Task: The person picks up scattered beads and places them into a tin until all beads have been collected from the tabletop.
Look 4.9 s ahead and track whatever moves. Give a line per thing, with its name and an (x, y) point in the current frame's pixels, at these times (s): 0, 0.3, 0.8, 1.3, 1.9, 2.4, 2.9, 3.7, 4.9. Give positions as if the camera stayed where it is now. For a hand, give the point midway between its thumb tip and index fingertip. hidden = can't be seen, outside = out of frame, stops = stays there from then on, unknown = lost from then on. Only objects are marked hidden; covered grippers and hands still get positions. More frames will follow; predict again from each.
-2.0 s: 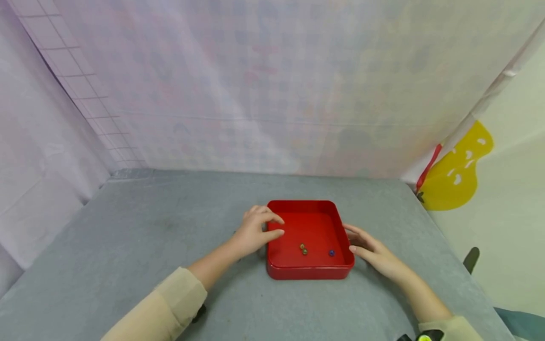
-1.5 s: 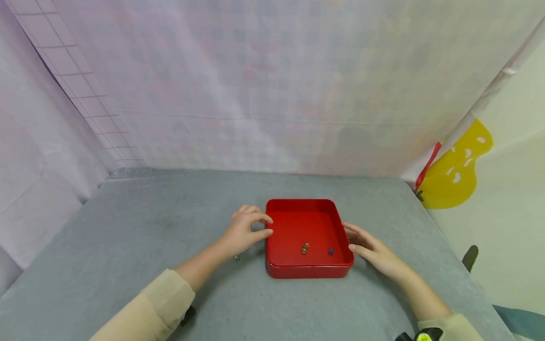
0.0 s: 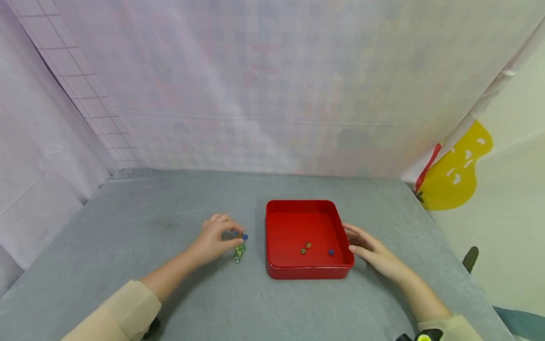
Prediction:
yellow-green glass bead: (238, 247) (238, 247) (238, 247) (238, 247) (238, 247) (239, 248) (238, 248) (239, 242) (250, 230)
left hand: (252, 236) (248, 239) (245, 241) (246, 245) (247, 246) (248, 248) (247, 248) (247, 242) (259, 231)

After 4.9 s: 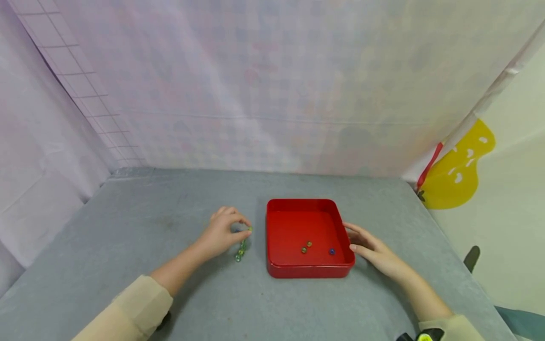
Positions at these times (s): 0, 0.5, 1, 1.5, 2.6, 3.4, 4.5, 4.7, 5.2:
yellow-green glass bead: (250, 229) (263, 226) (277, 224) (286, 224) (296, 230) (296, 229) (293, 247) stops
left hand: (260, 230) (272, 226) (285, 225) (294, 225) (304, 230) (303, 229) (294, 227) (292, 229) (282, 229)

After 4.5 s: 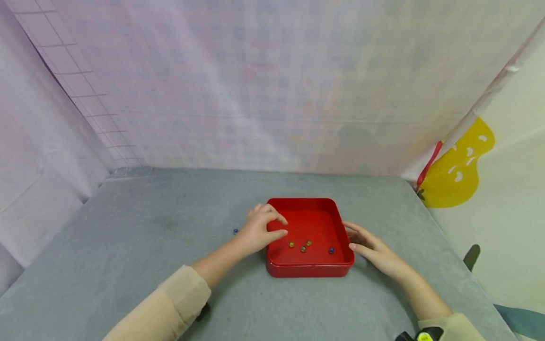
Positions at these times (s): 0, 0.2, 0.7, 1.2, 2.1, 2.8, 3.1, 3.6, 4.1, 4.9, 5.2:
left hand: (294, 227) (291, 228) (281, 228) (270, 228) (249, 230) (241, 233) (241, 230) (243, 227) (245, 229) stops

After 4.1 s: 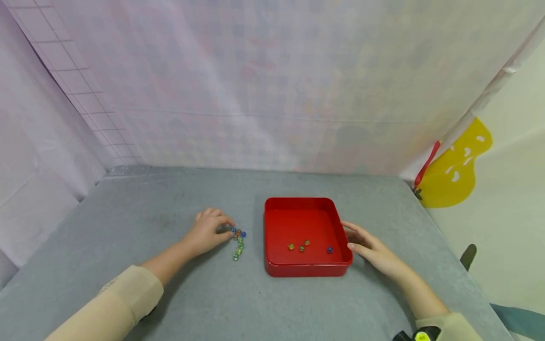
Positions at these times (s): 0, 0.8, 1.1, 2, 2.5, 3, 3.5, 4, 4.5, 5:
light blue glass bead: (233, 230) (233, 232) (233, 232) (231, 226) (234, 225) (241, 222) (248, 220) (254, 220) (266, 221) (277, 222)
left hand: (243, 229) (243, 231) (243, 232) (240, 227) (243, 226) (250, 223) (256, 221) (263, 220) (273, 221) (284, 222)

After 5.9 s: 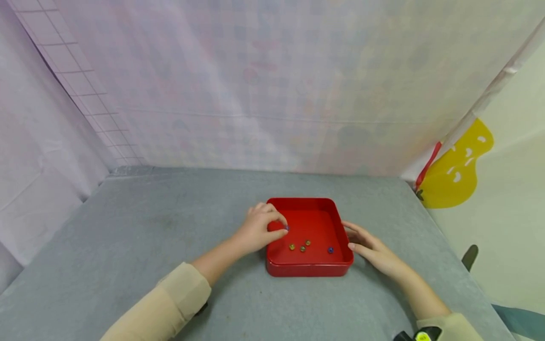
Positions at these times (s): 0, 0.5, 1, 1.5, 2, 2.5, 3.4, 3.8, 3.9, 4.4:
light blue glass bead: (287, 227) (287, 230) (308, 235) stops
left hand: (294, 228) (295, 231) (294, 230) (292, 227) (288, 225) (283, 225) (264, 227) (256, 228) (254, 229) (247, 232)

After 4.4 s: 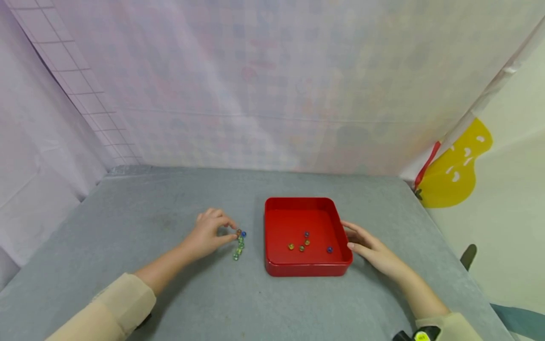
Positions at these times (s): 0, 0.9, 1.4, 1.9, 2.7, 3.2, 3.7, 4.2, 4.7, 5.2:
amber glass bead: (238, 237) (237, 236) (236, 236) (236, 236) (232, 230) (234, 226) (243, 219) (253, 214) (264, 215) (274, 216)
left hand: (246, 232) (245, 235) (245, 235) (246, 237) (243, 231) (243, 228) (252, 221) (262, 215) (272, 216) (282, 218)

